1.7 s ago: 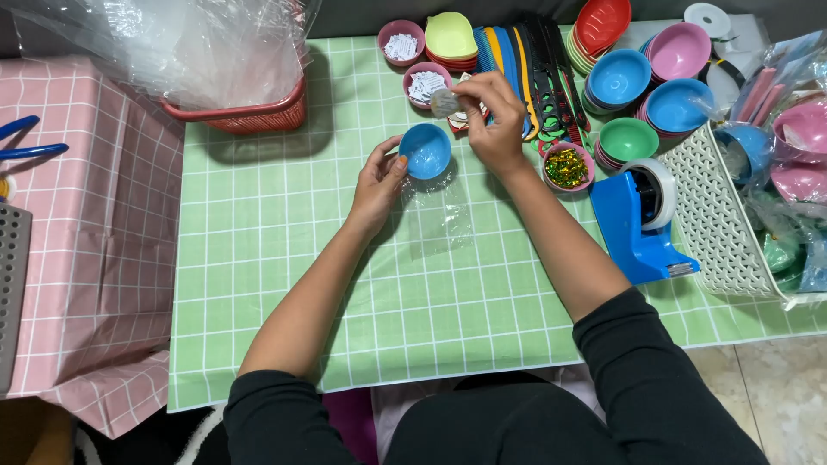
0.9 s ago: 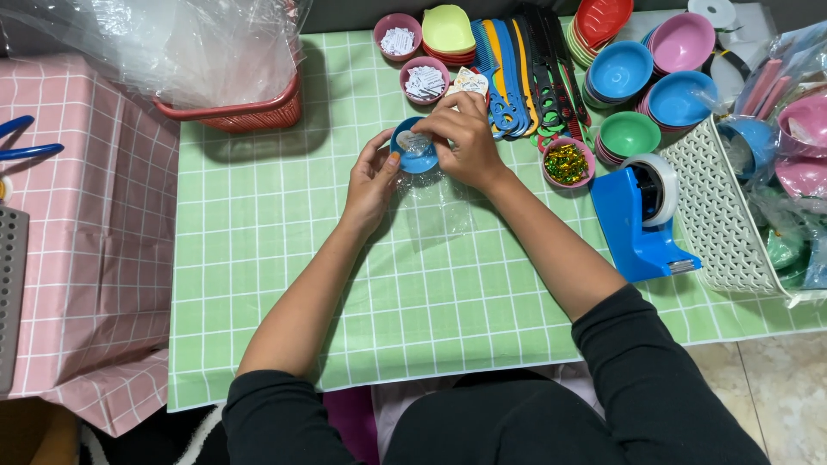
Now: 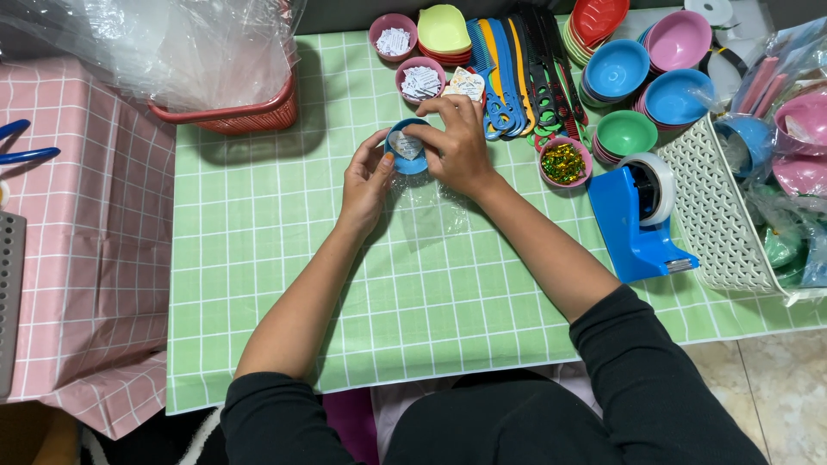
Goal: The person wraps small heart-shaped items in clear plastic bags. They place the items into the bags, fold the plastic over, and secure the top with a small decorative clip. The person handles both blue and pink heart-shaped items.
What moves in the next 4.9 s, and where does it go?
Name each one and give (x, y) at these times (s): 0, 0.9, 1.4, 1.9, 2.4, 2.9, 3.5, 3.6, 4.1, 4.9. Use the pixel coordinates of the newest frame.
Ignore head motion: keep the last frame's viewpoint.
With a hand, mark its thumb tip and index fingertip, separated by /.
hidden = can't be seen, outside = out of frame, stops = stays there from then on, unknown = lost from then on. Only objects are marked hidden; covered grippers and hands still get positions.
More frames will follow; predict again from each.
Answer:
small blue plastic bowl: (410, 147) (404, 144) (411, 133) (415, 127) (418, 123) (415, 123) (418, 128) (417, 128) (414, 133) (410, 139)
heart-shaped paper tag: (407, 145) (404, 141) (412, 130) (416, 124) (419, 119) (416, 120) (418, 123) (418, 124) (416, 130) (412, 134)
small clear plastic bag: (430, 209) (430, 209) (430, 209) (430, 209) (430, 209) (430, 209) (430, 209) (430, 209) (421, 185) (415, 185)
left hand: (393, 153)/(388, 129) (383, 153)/(380, 130) (389, 131)/(389, 110) (388, 127)/(390, 115) (395, 119)/(396, 103) (389, 117)/(395, 104) (392, 115)/(387, 116) (392, 115)/(387, 116) (390, 117)/(384, 120) (386, 118)/(382, 121)
right hand: (420, 128)/(410, 134) (447, 109)/(428, 111) (447, 112)/(431, 111) (447, 113)/(434, 103) (448, 109)/(433, 99) (444, 108)/(428, 95) (441, 110)/(421, 95) (441, 111)/(421, 96) (440, 113)/(420, 104) (429, 114)/(435, 118)

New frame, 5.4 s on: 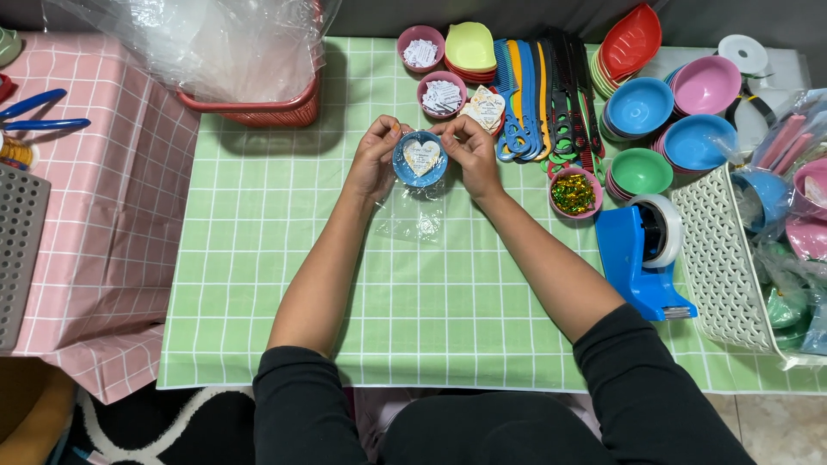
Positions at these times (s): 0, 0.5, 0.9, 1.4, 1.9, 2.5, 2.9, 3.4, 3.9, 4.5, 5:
small blue plastic bowl: (420, 159) (420, 159) (420, 161) (418, 170) (417, 177) (415, 181) (414, 185) (422, 180) (425, 181) (418, 181) (415, 174)
heart-shaped paper tag: (421, 156) (422, 158) (421, 160) (421, 168) (420, 173) (418, 177) (416, 181) (428, 176) (431, 176) (422, 179) (419, 174)
small clear plastic bag: (412, 201) (411, 202) (411, 200) (409, 197) (409, 195) (409, 194) (409, 194) (421, 191) (423, 186) (419, 182) (417, 173)
left hand: (400, 126)/(398, 129) (400, 125)/(398, 128) (401, 125)/(399, 129) (405, 126)/(402, 129) (407, 127)/(404, 130) (407, 126)/(405, 130) (409, 126)/(406, 128) (421, 139)/(420, 144) (421, 145)/(419, 150) (416, 136)/(416, 143) (424, 138)/(416, 133)
right hand: (440, 130)/(445, 134) (444, 128)/(447, 135) (446, 128)/(443, 137) (432, 139)/(431, 143) (438, 132)/(434, 144) (422, 145)/(427, 139) (425, 140)/(422, 145) (441, 132)/(437, 139) (443, 130)/(442, 138) (432, 139)/(436, 143) (431, 138)/(435, 141)

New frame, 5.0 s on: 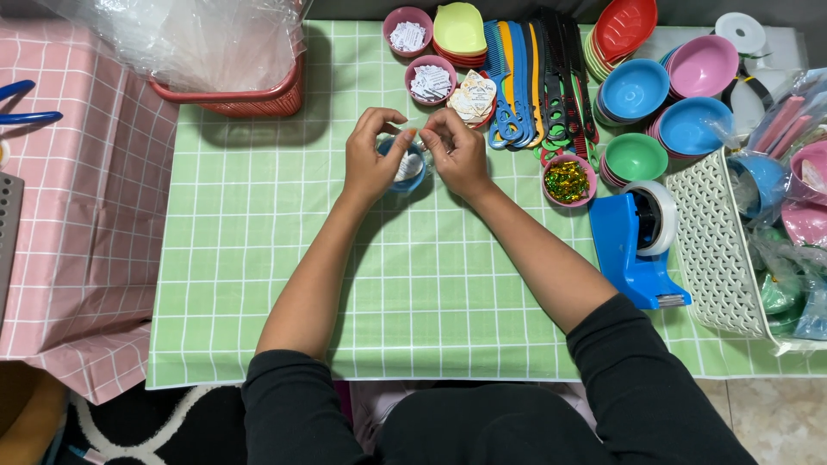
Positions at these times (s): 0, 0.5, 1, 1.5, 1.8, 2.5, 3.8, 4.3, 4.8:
small blue plastic bowl: (404, 165) (404, 144) (390, 139) (377, 129) (403, 140) (418, 148) (417, 179) (415, 178) (423, 174)
heart-shaped paper tag: (408, 165) (407, 144) (393, 136) hidden hidden hidden (413, 180) (411, 181) (419, 178)
small clear plastic bag: (407, 164) (413, 144) (407, 134) (388, 112) (408, 122) (414, 134) (416, 165) (413, 165) (422, 159)
left hand: (413, 128)/(404, 122) (428, 156)/(409, 110) (413, 144)/(387, 94) (413, 127)/(357, 91) (427, 140)/(387, 96) (410, 121)/(408, 118) (418, 133)/(417, 130) (402, 118)/(410, 114) (417, 129)/(415, 125)
right hand: (420, 128)/(424, 131) (434, 119)/(437, 125) (437, 120)/(429, 116) (442, 121)/(464, 77) (419, 129)/(433, 86) (430, 119)/(418, 107) (431, 130)/(423, 155) (414, 134)/(411, 154) (431, 130)/(424, 148)

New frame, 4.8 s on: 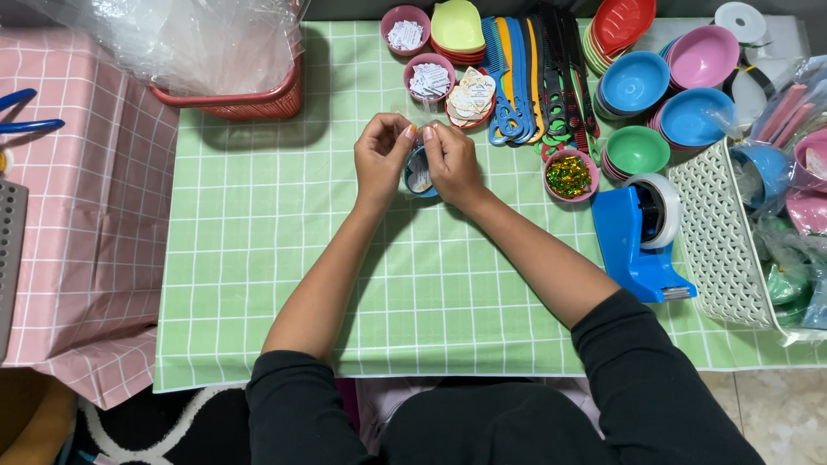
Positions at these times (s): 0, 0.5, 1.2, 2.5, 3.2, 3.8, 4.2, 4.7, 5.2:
small blue plastic bowl: (423, 173) (427, 180) (425, 185) (434, 209) stops
heart-shaped paper tag: (419, 177) (423, 186) (419, 193) (424, 216) stops
small clear plastic bag: (421, 158) (422, 165) (421, 178) (430, 197) stops
gold twist tie: hidden hidden hidden hidden hidden hidden (572, 170) (486, 187) (482, 182)
left hand: (416, 127)/(414, 124) (414, 129)/(416, 120) (418, 137)/(415, 126) (429, 180)/(437, 178) (429, 185)/(443, 183) (431, 181)/(442, 177) (432, 180)/(441, 177) (430, 183)/(440, 179) (434, 175)/(441, 173)
right hand: (430, 129)/(423, 147) (421, 137)/(424, 156) (407, 155)/(413, 162) (442, 152)/(428, 125) (596, 177)/(577, 171) (588, 175)/(588, 175) (577, 173)/(577, 171) (501, 192)/(493, 187) (485, 190)/(486, 187)

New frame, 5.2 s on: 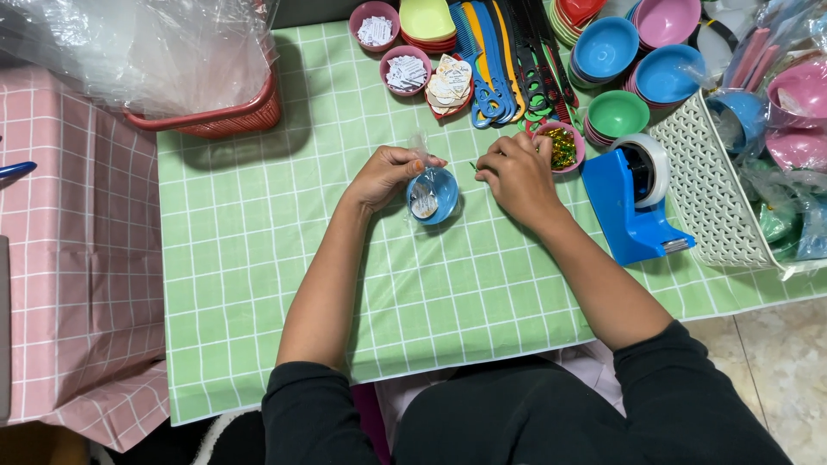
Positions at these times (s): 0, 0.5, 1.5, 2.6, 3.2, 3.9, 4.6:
small blue plastic bowl: (432, 195) (450, 200) (465, 210) (454, 223) (456, 206) (467, 190) (466, 198)
heart-shaped paper tag: (424, 203) (443, 207) (458, 216) hidden hidden hidden (458, 202)
small clear plastic bag: (426, 185) (447, 189) (461, 201) (459, 214) (461, 202) (471, 186) (468, 193)
gold twist tie: (474, 165) (470, 159) (464, 179) (464, 205) (464, 182) (471, 169) (466, 168)
left hand: (428, 164)/(434, 161) (447, 164)/(455, 160) (468, 178)/(465, 169) (468, 210)/(453, 159) (464, 183)/(454, 145) (468, 177)/(462, 164) (462, 177)/(464, 168)
right hand: (479, 173)/(480, 170) (473, 167)/(474, 170) (464, 177)/(474, 168) (461, 209)/(459, 151) (463, 189)/(467, 178) (470, 169)/(478, 164) (468, 172)/(479, 167)

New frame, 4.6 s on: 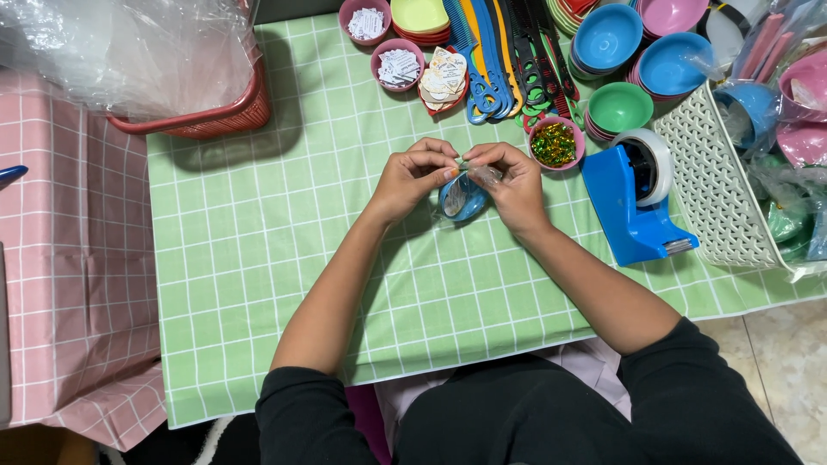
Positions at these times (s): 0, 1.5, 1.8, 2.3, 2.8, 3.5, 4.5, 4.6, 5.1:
small blue plastic bowl: (461, 196) (457, 215) (471, 223) (482, 213) (674, 183) hidden hidden hidden hidden
heart-shaped paper tag: (454, 200) (447, 219) (463, 226) (479, 222) (653, 173) hidden hidden hidden hidden
small clear plastic bag: (464, 191) (456, 209) (469, 217) (482, 210) (692, 179) hidden hidden hidden hidden
gold twist tie: (461, 165) (458, 183) hidden hidden hidden hidden hidden hidden hidden
left hand: (458, 174)/(459, 165) (462, 186)/(463, 170) (470, 206)/(470, 187) (471, 203)/(467, 192) (461, 201)/(473, 152) (459, 191)/(474, 160) (384, 124)/(391, 118) (330, 106)/(339, 96) (153, 82)/(76, 75)
right hand: (463, 169)/(474, 164) (457, 179)/(462, 176) (458, 182)/(461, 180) (460, 185)/(459, 185) (783, 149)/(760, 157) outside (546, 208)/(551, 178) (518, 220)/(518, 194) (471, 259)/(466, 246)

